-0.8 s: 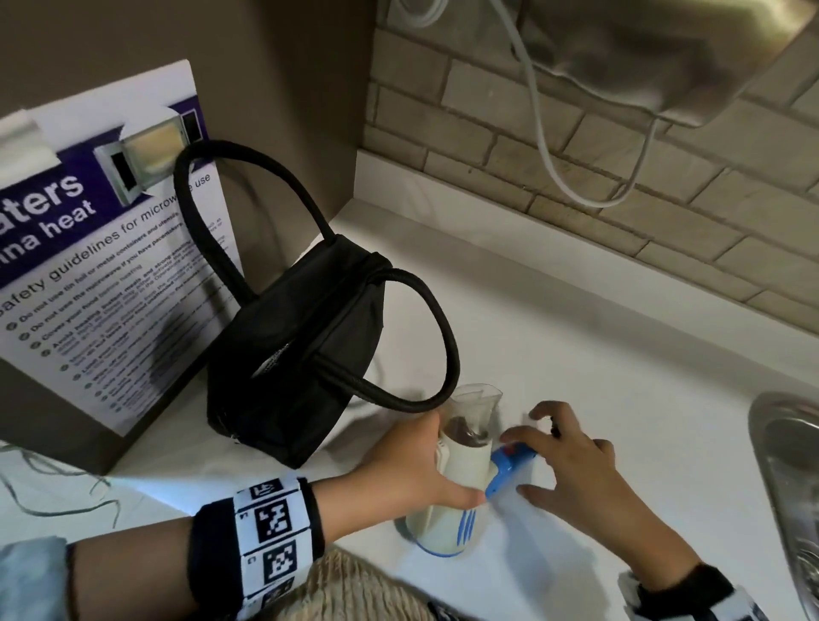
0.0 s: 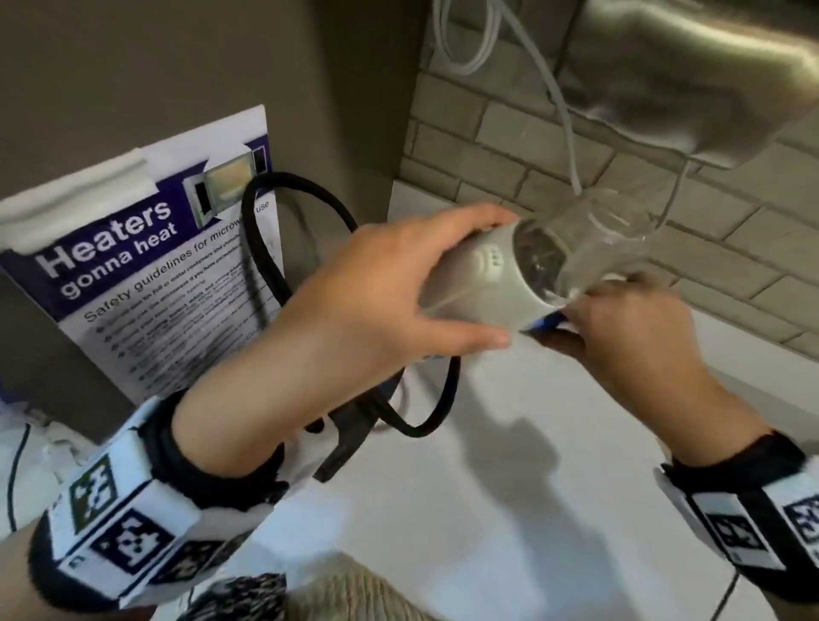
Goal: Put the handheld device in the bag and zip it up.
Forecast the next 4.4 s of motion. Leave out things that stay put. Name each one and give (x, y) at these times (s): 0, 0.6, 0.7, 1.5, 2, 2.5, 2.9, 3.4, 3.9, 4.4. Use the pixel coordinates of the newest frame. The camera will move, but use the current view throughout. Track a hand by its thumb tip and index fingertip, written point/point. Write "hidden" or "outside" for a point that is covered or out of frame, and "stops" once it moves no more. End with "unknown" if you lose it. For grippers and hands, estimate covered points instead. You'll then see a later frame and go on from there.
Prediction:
white handheld device with blue handle: (518, 275) (357, 329) (347, 349) (358, 424) (331, 403) (331, 403) hidden hidden hidden hidden
black zippered bag with handles: (348, 416) (340, 378) (344, 377) (356, 387) (350, 384) (357, 365) (378, 352) (379, 355) (385, 350) (394, 349)
left hand: (517, 338)/(515, 217) (305, 301)/(305, 300) (307, 297)/(308, 298) (320, 297)/(323, 301) (321, 386)/(329, 297) (314, 376)/(323, 286) (333, 316)/(339, 259) (326, 361)/(313, 386) (327, 395)/(323, 402) (342, 352)/(325, 374)
right hand: (549, 344)/(566, 316) (451, 258)/(432, 248) (434, 268)/(412, 261) (371, 365)/(345, 370) (363, 401)/(371, 397) (395, 315)/(395, 315) (413, 307)/(408, 304) (375, 327)/(377, 334) (353, 340)/(360, 356) (340, 359)/(344, 351)

